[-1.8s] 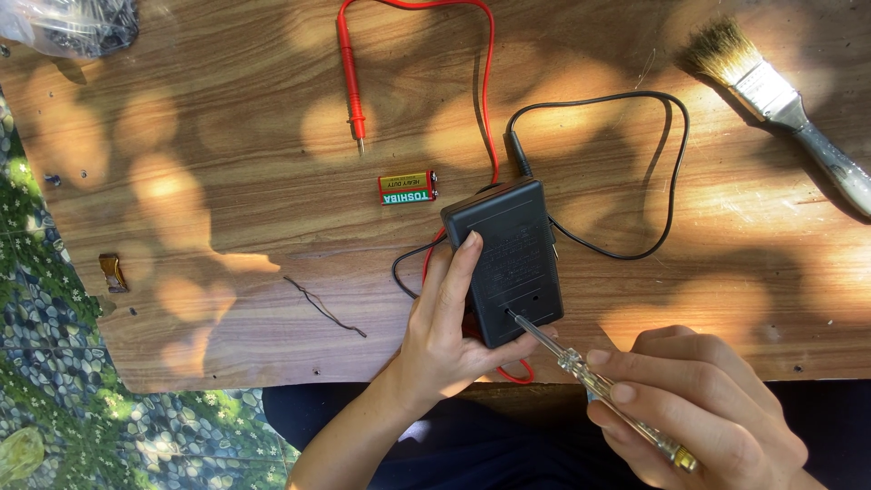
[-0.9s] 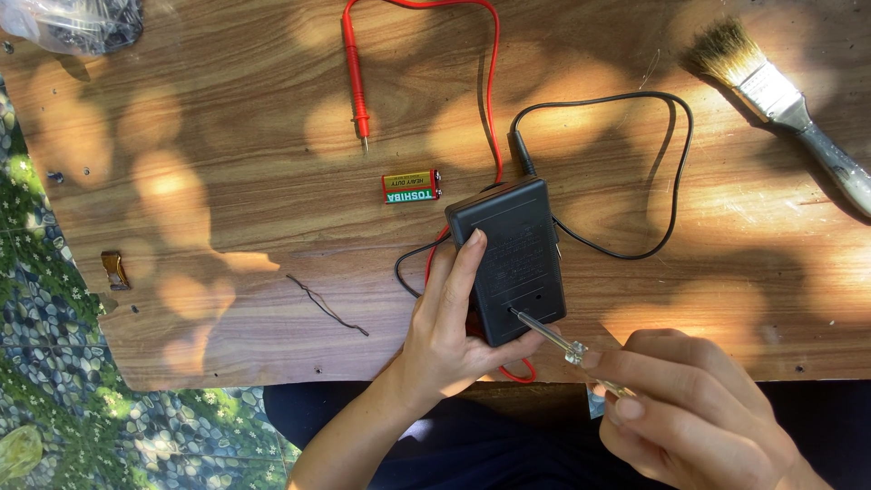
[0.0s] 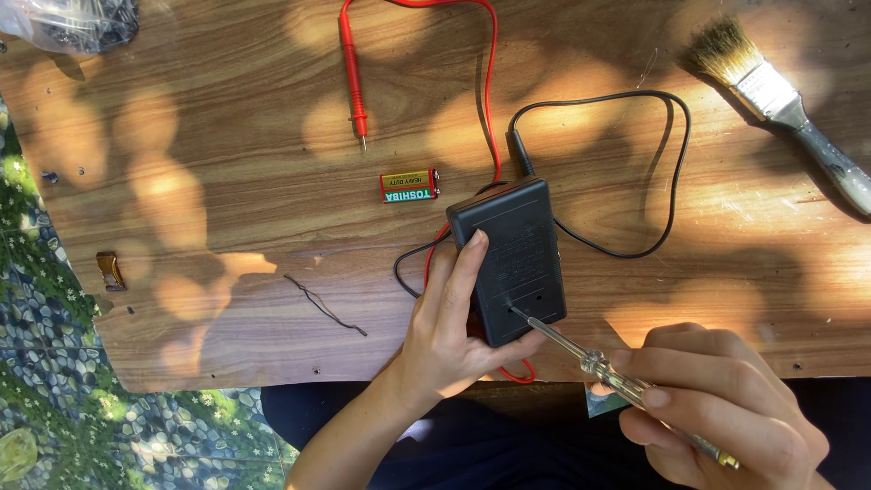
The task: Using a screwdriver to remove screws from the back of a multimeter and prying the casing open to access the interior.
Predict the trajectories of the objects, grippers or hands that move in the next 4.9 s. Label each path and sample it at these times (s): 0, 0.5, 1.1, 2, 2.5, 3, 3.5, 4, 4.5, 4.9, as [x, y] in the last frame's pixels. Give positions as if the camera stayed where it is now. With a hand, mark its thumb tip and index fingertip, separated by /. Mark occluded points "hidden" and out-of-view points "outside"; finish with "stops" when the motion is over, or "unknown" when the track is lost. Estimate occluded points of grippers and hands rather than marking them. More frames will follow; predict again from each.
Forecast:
black multimeter: [510, 259] [512, 259] [510, 258] [515, 259] [517, 258] [520, 266] [528, 269] [524, 281] [524, 274] [524, 265]
clear-handled screwdriver: [615, 381] [600, 370] [569, 353] [580, 357] [585, 364] [567, 381] [567, 389] [597, 389] [604, 395] [604, 393]
left hand: [549, 328]/[476, 238] [551, 331]/[477, 240] [548, 329]/[473, 236] [552, 325]/[478, 239] [555, 325]/[482, 238] [551, 333]/[487, 243] [539, 334]/[497, 248] [560, 343]/[496, 247] [562, 337]/[497, 248] [558, 328]/[493, 246]
right hand: [622, 418]/[665, 398] [623, 400]/[651, 391] [631, 421]/[610, 411] [636, 413]/[637, 400] [625, 432]/[627, 432] [587, 459]/[579, 452] [578, 412]/[563, 407] [622, 418]/[633, 390] [596, 415]/[644, 399] [583, 423]/[632, 391]

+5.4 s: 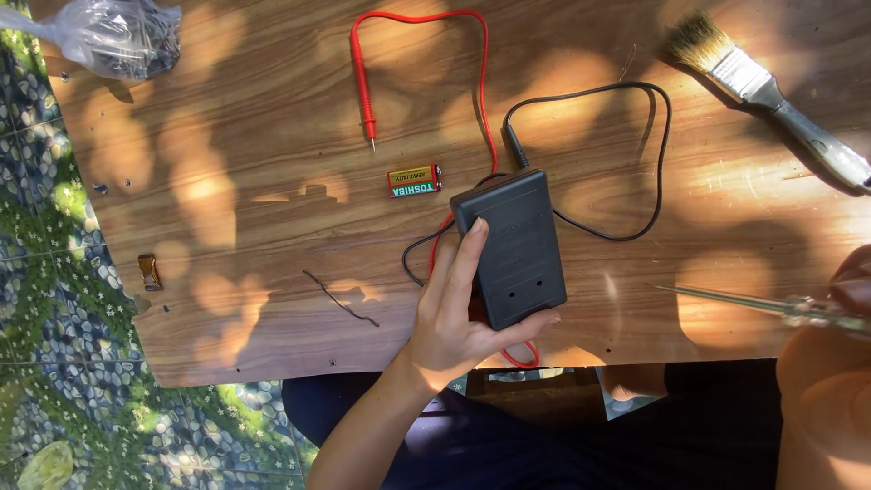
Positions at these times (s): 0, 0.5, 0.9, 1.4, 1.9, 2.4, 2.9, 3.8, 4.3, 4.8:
black multimeter: [512, 248] [507, 244] [506, 245] [504, 245] [505, 246] [504, 247] [505, 247] [509, 250] [502, 255] [503, 264]
clear-handled screwdriver: [803, 312] [669, 332] [649, 319] [652, 315] [596, 338] [602, 366] [621, 357] [737, 358] [713, 357] [654, 370]
left hand: [557, 312]/[478, 234] [551, 311]/[472, 228] [547, 308]/[470, 229] [544, 309]/[470, 230] [549, 311]/[470, 229] [548, 313]/[468, 225] [549, 313]/[470, 228] [547, 317]/[477, 233] [537, 335]/[453, 229] [540, 338]/[466, 243]
right hand: [789, 363]/[787, 325] [708, 358]/[725, 323] [663, 336]/[684, 312] [668, 329]/[679, 302] [613, 371]/[600, 345] [553, 370]/[588, 346] [580, 374]/[594, 349] [774, 386]/[782, 357] [720, 355]/[718, 326] [704, 401]/[697, 357]

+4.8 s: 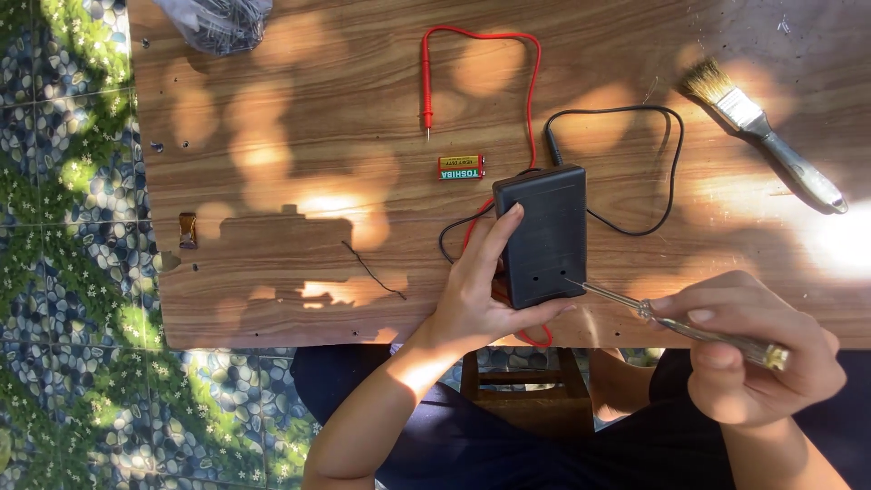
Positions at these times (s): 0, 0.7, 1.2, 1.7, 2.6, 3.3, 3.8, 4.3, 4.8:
black multimeter: [543, 235] [543, 237] [534, 227] [516, 217] [512, 216] [522, 221] [528, 224] [501, 209] [502, 211]
clear-handled screwdriver: [674, 324] [646, 296] [603, 252] [564, 208] [520, 274] [539, 226] [600, 218] [543, 226] [543, 253]
left hand: [566, 308]/[516, 211] [570, 302]/[524, 209] [563, 293]/[506, 182] [545, 282]/[477, 171] [543, 284]/[469, 174] [549, 281]/[491, 173] [554, 286]/[495, 177] [531, 272]/[455, 173] [541, 269]/[462, 172]
right hand: [718, 343]/[709, 316] [660, 296]/[660, 283] [571, 257]/[570, 249] [782, 277]/[658, 200] [704, 272]/[632, 227] [685, 260]/[627, 224] [675, 257]/[621, 227] [682, 260]/[624, 225] [674, 256]/[621, 225]

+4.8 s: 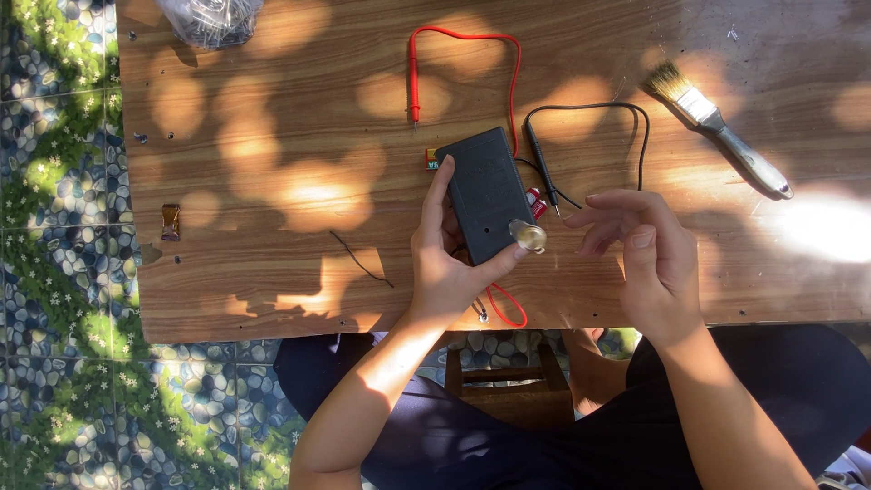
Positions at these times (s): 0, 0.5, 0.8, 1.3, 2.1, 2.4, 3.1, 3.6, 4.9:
black multimeter: [486, 195] [485, 193] [485, 193] [482, 193] [496, 200] [493, 198] [503, 203] [510, 208] [490, 198]
clear-handled screwdriver: [524, 234] [510, 197] [515, 174] [514, 245] [542, 215] [555, 204] [564, 203] [606, 265] [501, 214]
left hand: [522, 249]/[448, 158] [516, 239]/[444, 156] [518, 245]/[444, 159] [507, 245]/[439, 161] [528, 252]/[464, 160] [521, 251]/[456, 160] [533, 259]/[470, 165] [541, 263]/[487, 169] [522, 256]/[449, 160]
right hand: [642, 226]/[595, 205] [635, 224]/[591, 205] [637, 227]/[592, 204] [633, 227]/[587, 206] [630, 265]/[589, 205] [620, 274]/[599, 200] [581, 277]/[594, 191] [570, 261]/[574, 240] [547, 265]/[569, 190]

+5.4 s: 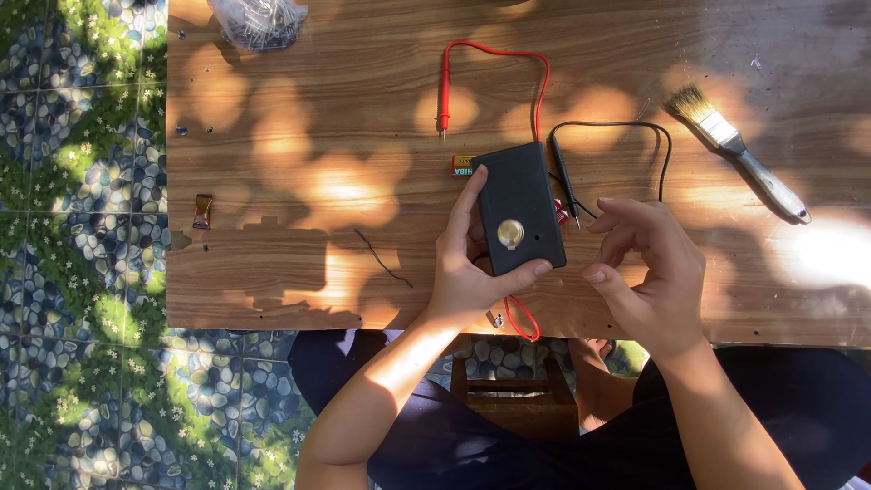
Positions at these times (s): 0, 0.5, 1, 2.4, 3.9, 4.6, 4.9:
black multimeter: [519, 208] [515, 206] [521, 210] [528, 217] [431, 174] [481, 201] [484, 203]
clear-handled screwdriver: [510, 235] [512, 253] [555, 220] [595, 257] [677, 228] [837, 154] [813, 139]
left hand: [546, 270]/[479, 170] [538, 262]/[472, 165] [549, 269]/[484, 171] [553, 273]/[501, 176] [467, 219]/[372, 142] [480, 231]/[439, 158] [479, 233]/[445, 157]
right hand: [587, 263]/[606, 204] [588, 263]/[605, 206] [593, 261]/[609, 209] [567, 290]/[594, 212] [640, 268]/[653, 229] [836, 167]/[858, 154] [823, 181]/outside

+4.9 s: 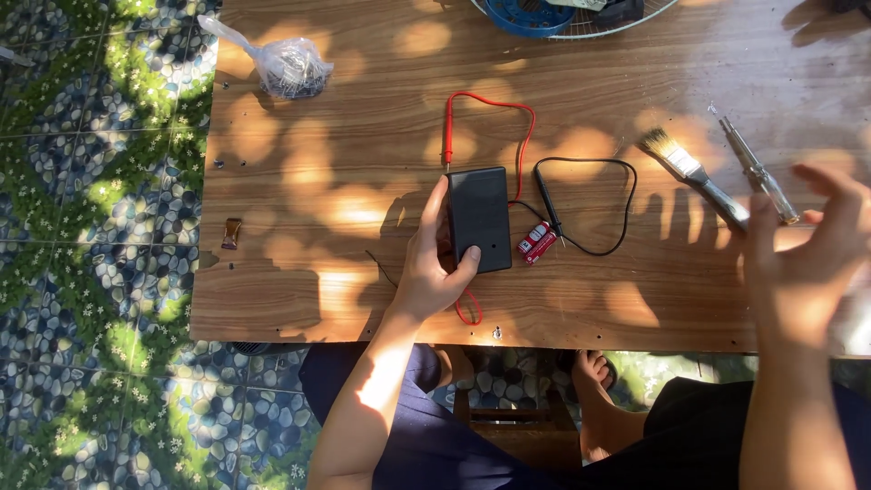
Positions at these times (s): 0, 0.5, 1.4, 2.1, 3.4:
black multimeter: [479, 219] [479, 232] [478, 240] [505, 236] [505, 244]
red and white 9V battery: [536, 241] [536, 241] [535, 249] [537, 266] [534, 327]
left hand: [476, 246]/[446, 181] [473, 268]/[452, 190] [470, 265]/[467, 188] [498, 284]/[513, 239] [490, 267]/[493, 245]
right hand: [764, 199]/[801, 170] [544, 285]/[567, 237] [557, 268]/[532, 238] [547, 266]/[558, 261] [561, 311]/[538, 302]

